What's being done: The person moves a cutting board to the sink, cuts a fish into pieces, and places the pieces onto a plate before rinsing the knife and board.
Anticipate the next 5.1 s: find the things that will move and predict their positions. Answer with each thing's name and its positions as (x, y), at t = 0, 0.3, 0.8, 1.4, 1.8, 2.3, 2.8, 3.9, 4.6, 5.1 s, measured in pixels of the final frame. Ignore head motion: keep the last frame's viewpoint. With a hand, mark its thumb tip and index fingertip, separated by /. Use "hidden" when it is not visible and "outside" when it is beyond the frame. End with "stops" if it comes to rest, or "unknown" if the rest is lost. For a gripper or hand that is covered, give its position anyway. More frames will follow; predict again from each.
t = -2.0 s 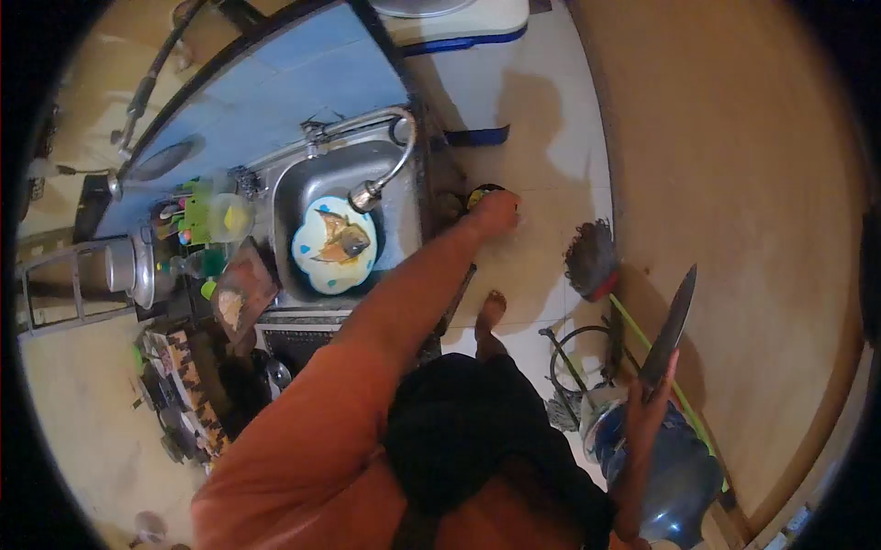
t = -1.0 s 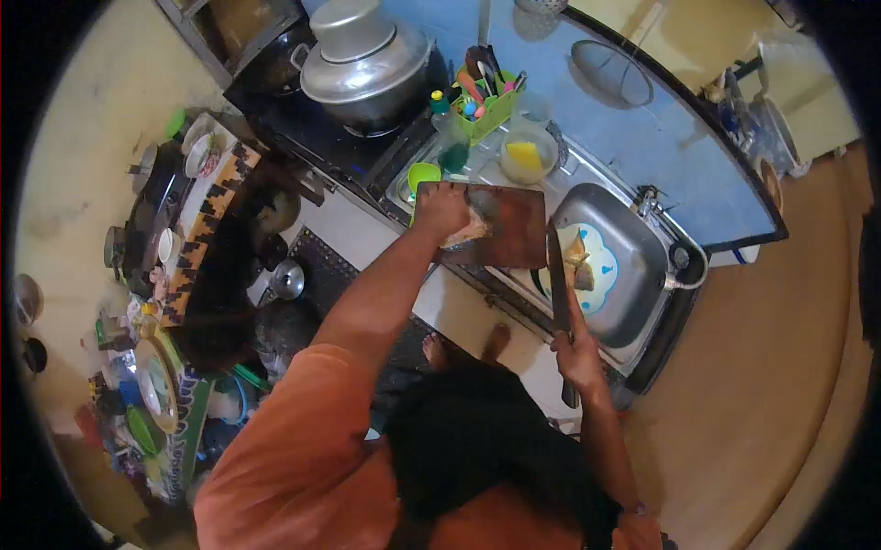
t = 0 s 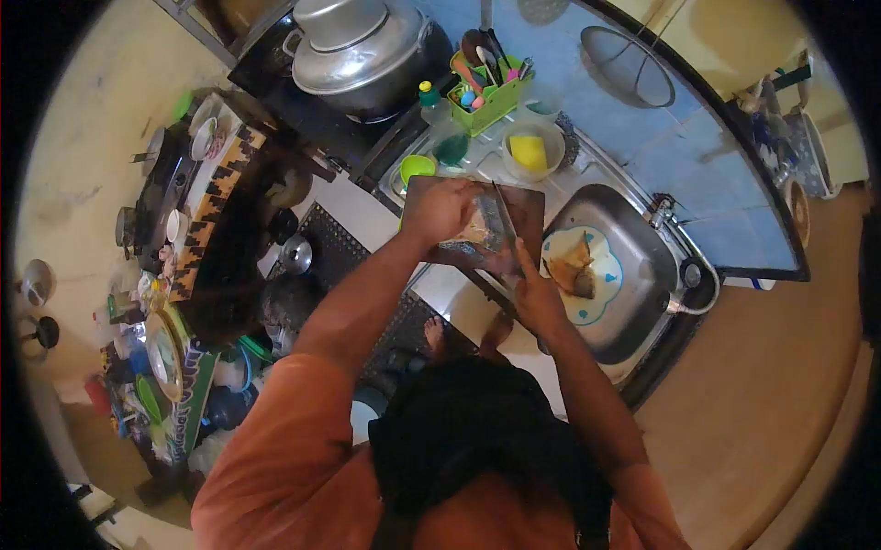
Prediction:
large kitchen knife: (512, 236) (509, 235) (508, 235) (529, 226) (517, 275) (529, 286) (523, 282) (520, 296) (527, 267) (496, 210)
raw fish piece with grey skin: (478, 224) (469, 218) (467, 217) (470, 222) (472, 219) (463, 217) (464, 223) (462, 222) (456, 222) (444, 218)
left hand: (471, 211)/(474, 188) (472, 233)/(480, 210) (475, 239)/(483, 216) (464, 220)/(473, 180) (464, 210)/(461, 195) (455, 207)/(460, 198) (448, 209)/(456, 200) (450, 212)/(452, 200) (455, 226)/(454, 211) (444, 236)/(443, 207)
right hand: (519, 282)/(522, 236) (517, 285)/(518, 239) (519, 287)/(515, 239) (533, 279)/(536, 235) (515, 313)/(530, 266) (526, 318)/(545, 274) (523, 327)/(537, 280) (524, 347)/(536, 301) (522, 323)/(533, 281) (515, 249)/(508, 219)

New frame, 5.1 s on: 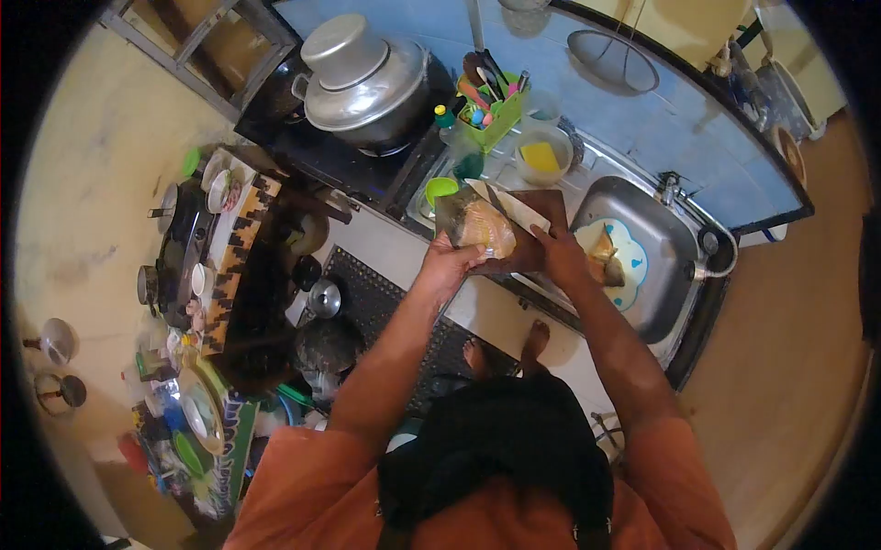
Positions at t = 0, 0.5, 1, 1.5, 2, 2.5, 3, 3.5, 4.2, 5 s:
large kitchen knife: (523, 214) (512, 211) (498, 205) (518, 218) (501, 209) (497, 203) (500, 201) (492, 199) (504, 201) (515, 203)
raw fish piece with grey skin: (480, 227) (518, 226) (535, 235) (535, 243) (540, 232) (530, 233) (534, 231) (521, 235) (495, 221) (478, 227)
left hand: (484, 242)/(478, 217) (516, 252)/(520, 234) (528, 243)/(526, 226) (539, 240)/(528, 234) (540, 259)/(532, 236) (541, 253)/(533, 220) (534, 251)/(522, 222) (512, 249)/(509, 232) (487, 225)/(481, 215) (467, 232)/(466, 223)
right hand: (547, 248)/(535, 221) (525, 249)/(533, 240) (541, 258)/(544, 249) (538, 250)/(551, 244) (540, 248)/(547, 234) (536, 247)/(547, 240) (533, 254)/(539, 249) (524, 253)/(526, 242) (510, 229)/(516, 215) (537, 236)/(533, 208)

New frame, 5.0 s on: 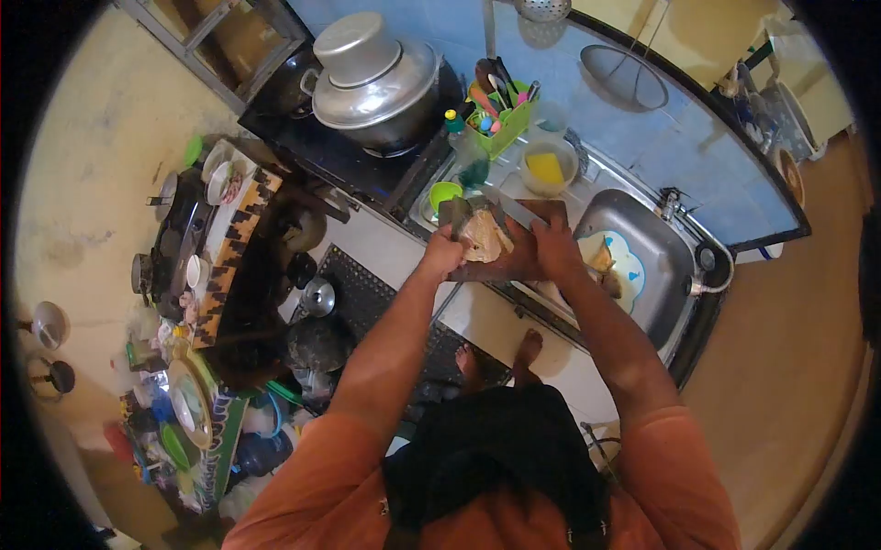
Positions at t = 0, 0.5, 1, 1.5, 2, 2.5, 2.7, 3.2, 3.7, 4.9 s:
large kitchen knife: (519, 212) (533, 276) (508, 268) (513, 255) (524, 255) (532, 255) (539, 257) (548, 262) (562, 269) (557, 271)
raw fish piece with grey skin: (480, 234) (477, 235) (481, 236) (488, 235) (492, 238) (494, 239) (500, 241) (510, 251) (522, 254) (524, 255)
left hand: (470, 237)/(469, 229) (466, 236)/(473, 227) (470, 234)/(466, 230) (481, 232)/(475, 225) (489, 235)/(489, 231) (498, 241)/(492, 233) (504, 247)/(502, 241) (505, 246)/(504, 250) (510, 246)/(508, 248) (509, 242)/(506, 237)
right hand: (538, 245)/(537, 218) (564, 303)/(549, 272) (547, 296)/(524, 263) (531, 272)/(524, 259) (551, 276)/(539, 259) (556, 270)/(550, 256) (556, 272)/(542, 257) (572, 276)/(548, 262) (585, 280)/(558, 268) (596, 286)/(568, 270)

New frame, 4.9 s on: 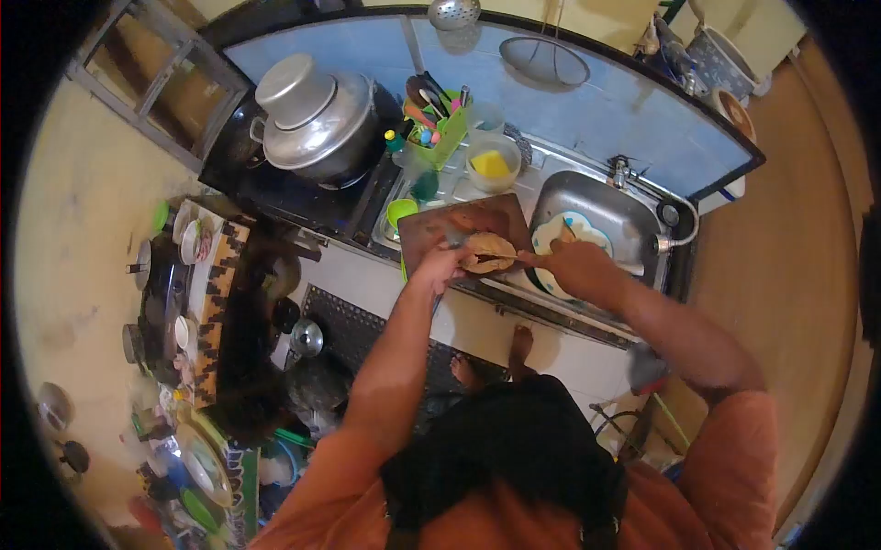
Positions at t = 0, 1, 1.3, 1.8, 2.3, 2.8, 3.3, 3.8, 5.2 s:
large kitchen knife: (515, 257) (529, 256) (517, 266) (525, 260) (532, 262) (526, 248) (505, 226) (501, 228) (459, 208)
raw fish piece with grey skin: (486, 252) (456, 246) (451, 243) (453, 242) (460, 241) (453, 246) (449, 247) (453, 254) (459, 257)
left hand: (468, 242)/(465, 238) (445, 238)/(441, 229) (435, 240)/(435, 230) (437, 233)/(443, 219) (453, 240)/(451, 220) (440, 245)/(429, 228) (433, 242)/(429, 238) (449, 255)/(440, 222) (446, 280)/(454, 255)
right hand: (555, 263)/(525, 253) (570, 285)/(550, 257) (553, 297)/(540, 266) (552, 294)/(547, 261) (547, 287)/(543, 255) (540, 285)/(536, 249) (524, 262)/(512, 231) (525, 257)/(513, 229) (504, 241)/(486, 219)

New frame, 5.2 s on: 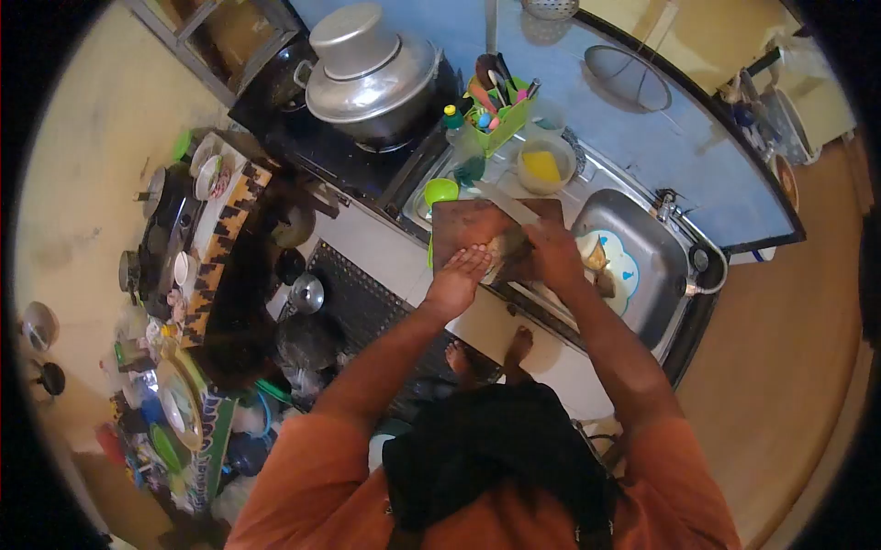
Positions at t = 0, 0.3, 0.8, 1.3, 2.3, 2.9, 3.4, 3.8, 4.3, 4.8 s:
large kitchen knife: (518, 210) (529, 192) stops
raw fish piece with grey skin: (493, 254) (487, 265) (495, 252) (495, 253) (491, 228) (505, 237) (504, 243) (508, 243) (511, 249) (515, 252)
left hand: (474, 274)/(489, 251) (468, 272)/(485, 247) (478, 275)/(494, 236) (480, 272)/(493, 237) (479, 228)/(475, 216) (493, 229)/(498, 214) (490, 239)/(490, 218) (491, 237)/(487, 226) (496, 247)/(499, 229) (503, 262)/(504, 233)
right hand: (543, 249)/(531, 222) (502, 268)/(489, 238) (511, 256)/(501, 226) (511, 258)/(503, 231) (508, 216)/(514, 209) (519, 226)/(499, 206) (516, 225)/(503, 223) (511, 220)/(499, 216) (521, 238)/(504, 228) (524, 250)/(510, 231)

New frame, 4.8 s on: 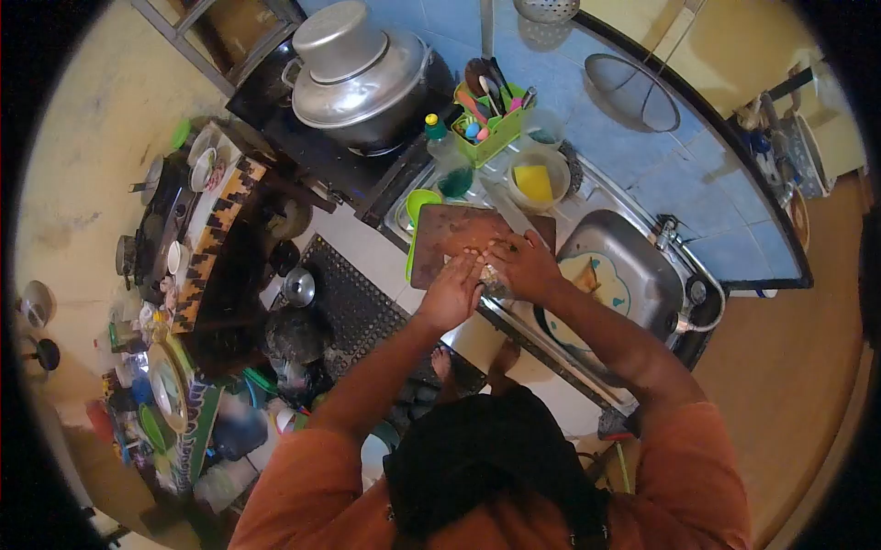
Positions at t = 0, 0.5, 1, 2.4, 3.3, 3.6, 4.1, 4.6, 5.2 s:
large kitchen knife: (513, 214) (513, 214) (505, 224) (482, 332) (450, 346) (460, 324) (471, 318) (478, 311) (485, 313)
raw fish piece with grey skin: (491, 275) (487, 274) (490, 260) (468, 260) (479, 257) (481, 248) (486, 244) stops
left hand: (478, 285)/(481, 255) (476, 286)/(482, 255) (481, 276)/(481, 243) (459, 260)/(454, 262) (461, 262)/(459, 261) (461, 263)/(461, 261) (471, 255)/(463, 258) (470, 241)/(464, 246) (469, 240)/(464, 249)
right hand: (502, 273)/(488, 252) (496, 286)/(492, 253) (505, 269)/(506, 228) (501, 347)/(509, 305) (463, 366)/(479, 324) (470, 348)/(486, 305) (471, 348)/(490, 304) (472, 338)/(489, 292) (479, 329)/(494, 281)

